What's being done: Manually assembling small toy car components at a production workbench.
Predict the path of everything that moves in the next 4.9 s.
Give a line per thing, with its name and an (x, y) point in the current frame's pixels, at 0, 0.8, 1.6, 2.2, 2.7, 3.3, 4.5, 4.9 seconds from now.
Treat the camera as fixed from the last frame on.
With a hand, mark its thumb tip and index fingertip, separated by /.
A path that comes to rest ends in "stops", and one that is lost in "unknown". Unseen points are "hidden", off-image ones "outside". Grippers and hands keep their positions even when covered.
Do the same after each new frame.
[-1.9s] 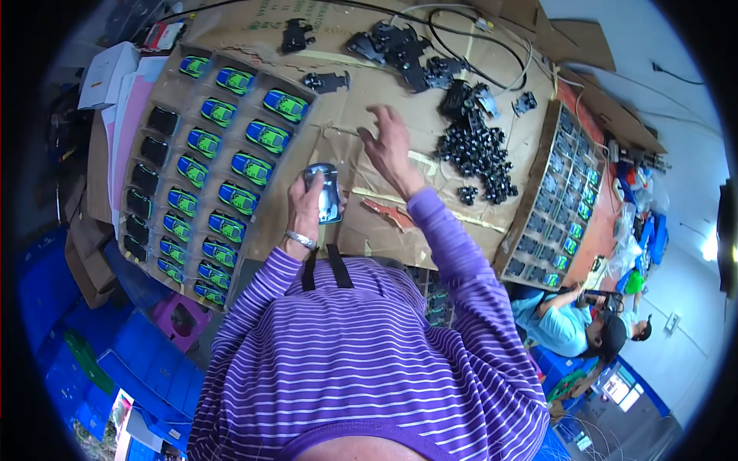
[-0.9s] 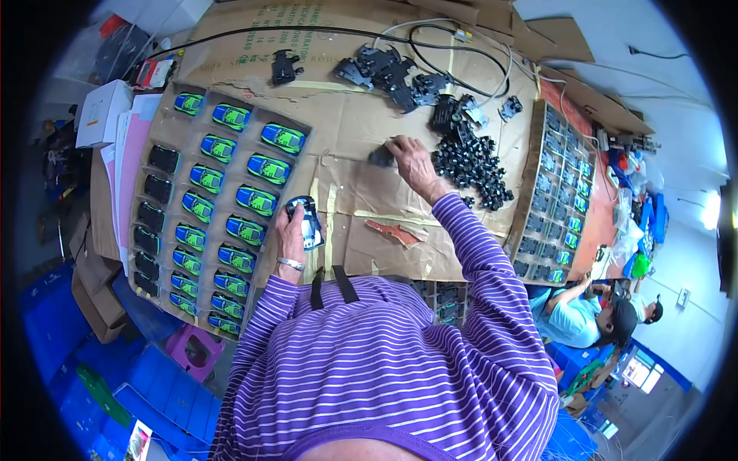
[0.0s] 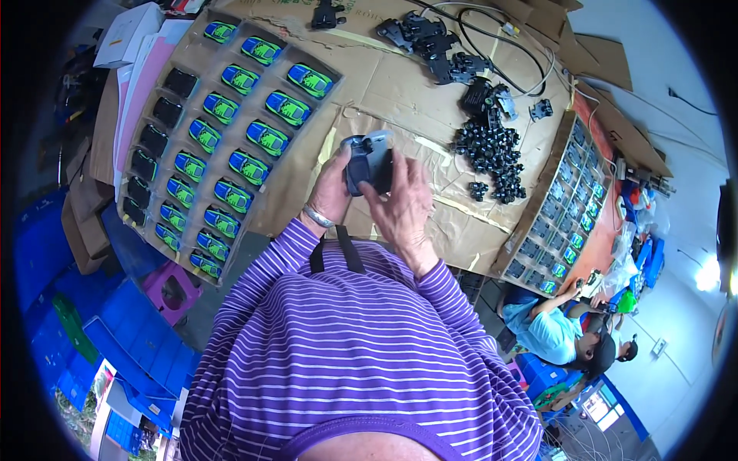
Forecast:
blue and green toy car body: (357, 164) (372, 175) (363, 151) (214, 56) hidden hidden (197, 55) (197, 55)
black toy car chassis plate: (374, 163) (373, 175) (361, 150) (211, 55) hidden hidden (197, 54) (197, 54)
blue and green toy car body: (220, 32) (220, 32) (220, 32) (220, 32) (221, 32) (261, 20) (349, 169) (363, 172)
left hand: (349, 149)/(366, 145) (374, 169)/(382, 155) (355, 162)/(347, 137) (200, 52)/(189, 59) (228, 39)/(220, 22) (245, 43)/(246, 34) (348, 157)/(351, 160) (365, 164)/(368, 165)
right hand: (368, 186)/(399, 150) (380, 187)/(397, 163) (372, 162)/(369, 151) (389, 173)/(388, 171) (387, 167)/(386, 166) (390, 153)/(386, 152) (499, 130)/(503, 122) (439, 155)/(435, 152)

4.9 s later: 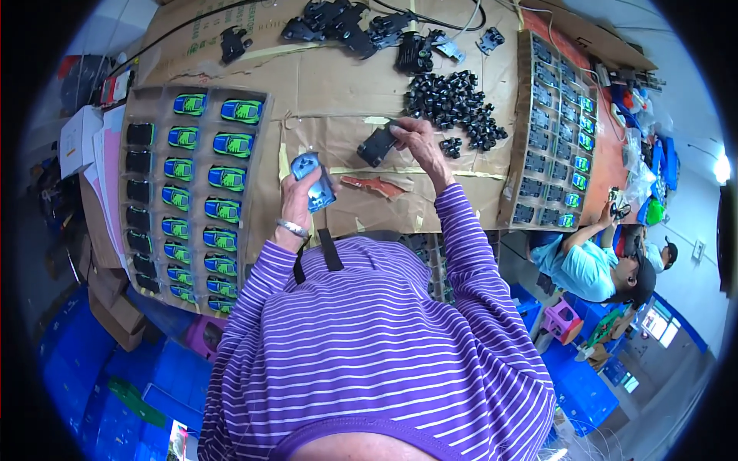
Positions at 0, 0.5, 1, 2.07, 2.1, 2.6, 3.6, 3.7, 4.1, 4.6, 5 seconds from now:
blue and green toy car body: (312, 181) (304, 196) (318, 191) (323, 191) (322, 191) (329, 195) (318, 191) (319, 190) (324, 190) stops
black toy car chassis plate: (378, 144) (355, 152) stops
axle with black wheels: hidden hidden (469, 155) (368, 172) (364, 170) (340, 171) (321, 173) (323, 172) stops
left hand: (317, 170)/(322, 169) (308, 186)/(312, 184) (318, 179)/(325, 177) (336, 176)/(341, 166) (338, 177)/(342, 166) (337, 170)/(347, 168) (315, 166)/(329, 169) (317, 167)/(330, 169) (324, 167)/(335, 168) stops
right hand: (393, 129)/(389, 127) (433, 153)/(441, 147) (459, 159)/(467, 152) (376, 177)/(368, 167) (373, 176)/(367, 164) (353, 181)/(356, 165) (331, 185)/(339, 172) (334, 184)/(341, 172) (340, 181)/(346, 175) stops

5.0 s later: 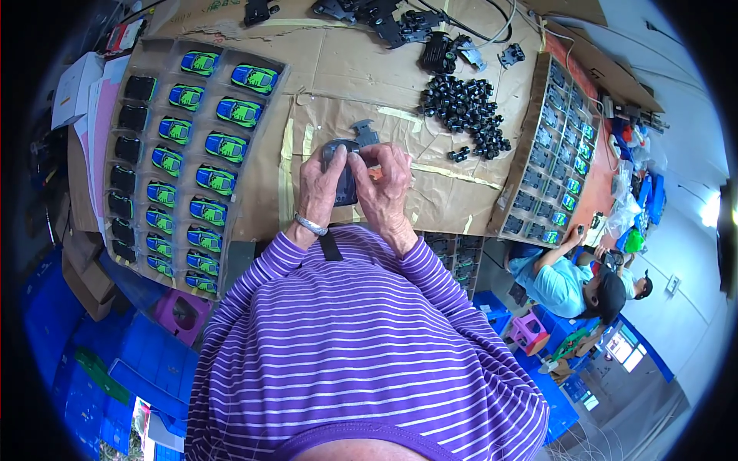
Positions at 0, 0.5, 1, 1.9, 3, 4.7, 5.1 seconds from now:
blue and green toy car body: (340, 172) (339, 172) (318, 163) (333, 163) (330, 163) (217, 103) (158, 61)
black toy car chassis plate: (364, 135) (364, 135) (367, 143) (347, 159) (341, 163) (225, 103) (158, 61)
axle with black wheels: (343, 151) (339, 152) (320, 138) hidden hidden hidden hidden
left hand: (342, 148)/(346, 150) (336, 148)/(342, 149) (328, 146)/(336, 140) (351, 157)/(354, 141) (352, 169)/(353, 136) (250, 111)/(240, 100) (165, 63)/(157, 68)
right hand: (356, 160)/(364, 158) (361, 160)/(369, 158) (364, 163)/(383, 141) (347, 187)/(369, 158) (365, 158)/(352, 146) (289, 114)/(287, 107) (318, 149)/(316, 143)

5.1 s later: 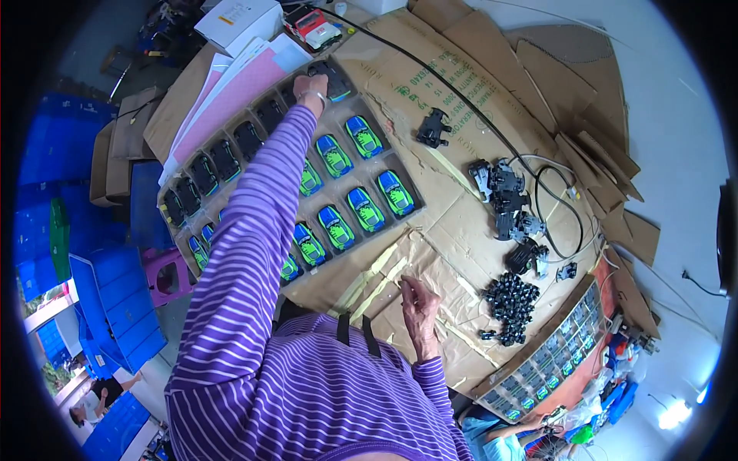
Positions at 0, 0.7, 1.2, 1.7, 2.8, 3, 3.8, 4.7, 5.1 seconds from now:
blue and green toy car body: (363, 136) (382, 138) (378, 135) (445, 326) (440, 330) (437, 336) (431, 340) (422, 326) (412, 317)
axle with black wheels: hidden hidden hidden hidden (445, 316) (438, 325) (439, 327) (426, 307) (414, 296)
left hand: (330, 84)/(320, 80) (375, 137)/(374, 115) (348, 130)/(352, 117) (427, 322)/(438, 305) (438, 307)/(447, 308) (438, 315)/(445, 317) (433, 331)/(437, 330) (431, 306)/(426, 311) (418, 295)/(415, 299)
right hand: (407, 286)/(408, 279) (423, 298)/(423, 293) (429, 312)/(429, 306) (441, 317)/(431, 313) (452, 321)/(451, 325) (445, 329)/(440, 331) (444, 330)/(450, 335) (442, 331)/(449, 325) (465, 321)/(472, 315)

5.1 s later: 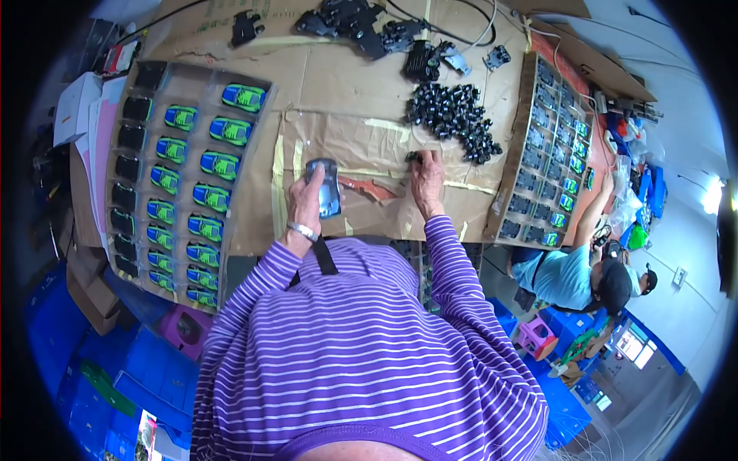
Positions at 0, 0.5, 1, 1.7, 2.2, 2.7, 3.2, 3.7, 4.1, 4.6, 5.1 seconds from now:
blue and green toy car body: (323, 188) (315, 187) (308, 180) (294, 178) (310, 175) (326, 187) (333, 195) (336, 209) (321, 206) (321, 197) (253, 142)
black toy car chassis plate: hidden (424, 58) (362, 124) (313, 165) (312, 174) (326, 187) (333, 195) (336, 209) (321, 206) (321, 197) (253, 142)
axle with black wheels: (322, 169) (309, 171) (306, 163) (299, 153) hidden hidden hidden hidden hidden hidden hidden
left hand: (321, 166)/(330, 173) (306, 166)/(316, 173) (302, 159)/(314, 167) (298, 160)/(317, 150) (325, 169)/(335, 162) (335, 182)/(333, 161) (343, 194)/(338, 169) (348, 213)/(342, 179) (336, 202)/(335, 178) (336, 195)/(333, 174) (271, 136)/(267, 126)
right hand: (417, 162)/(418, 152) (415, 69)/(431, 72) (375, 132)/(385, 132) (323, 191)/(347, 159) (324, 204)/(343, 174) (345, 169)/(344, 164) (345, 184)/(354, 174) (351, 199)/(356, 182) (355, 177)/(356, 162) (353, 193)/(340, 178) (370, 170)/(366, 166)

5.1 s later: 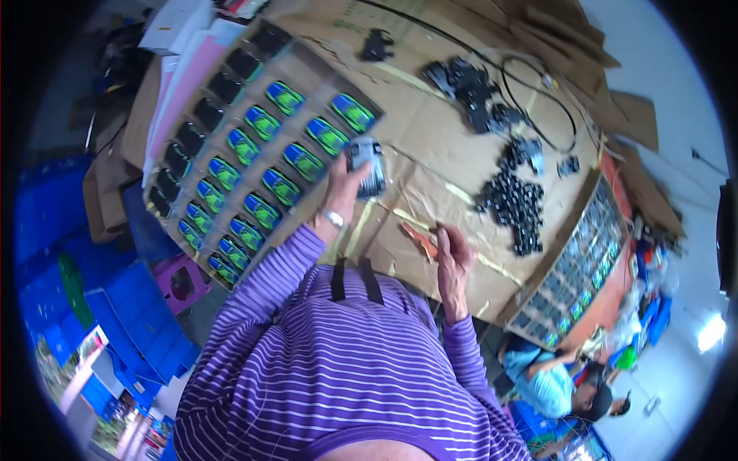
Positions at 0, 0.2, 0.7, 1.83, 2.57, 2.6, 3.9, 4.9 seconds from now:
blue and green toy car body: (367, 167) (302, 84) (304, 68) (311, 68) stops
black toy car chassis plate: (367, 167) (302, 84) (304, 68) (311, 68) stops
blue and green toy car body: (284, 97) (284, 97) (284, 97) (279, 98) (312, 105) (332, 118) (418, 237) (422, 235)
axle with black wheels: hidden hidden hidden (483, 210) (449, 219) (448, 218) (437, 236) (415, 218)
left hand: (368, 162)/(365, 150) (301, 77)/(298, 78) (307, 68)/(292, 73) (274, 85)/(253, 78) (260, 94)/(287, 80) (272, 103)/(305, 88) (419, 227)/(426, 223) (417, 214)/(421, 220)
right hand: (442, 232)/(438, 225) (431, 234)/(429, 228) (437, 228)/(434, 223) (480, 209)/(486, 212) (458, 220)/(458, 219) (456, 220)/(457, 216) (452, 239)/(448, 233) (430, 222)/(439, 218)

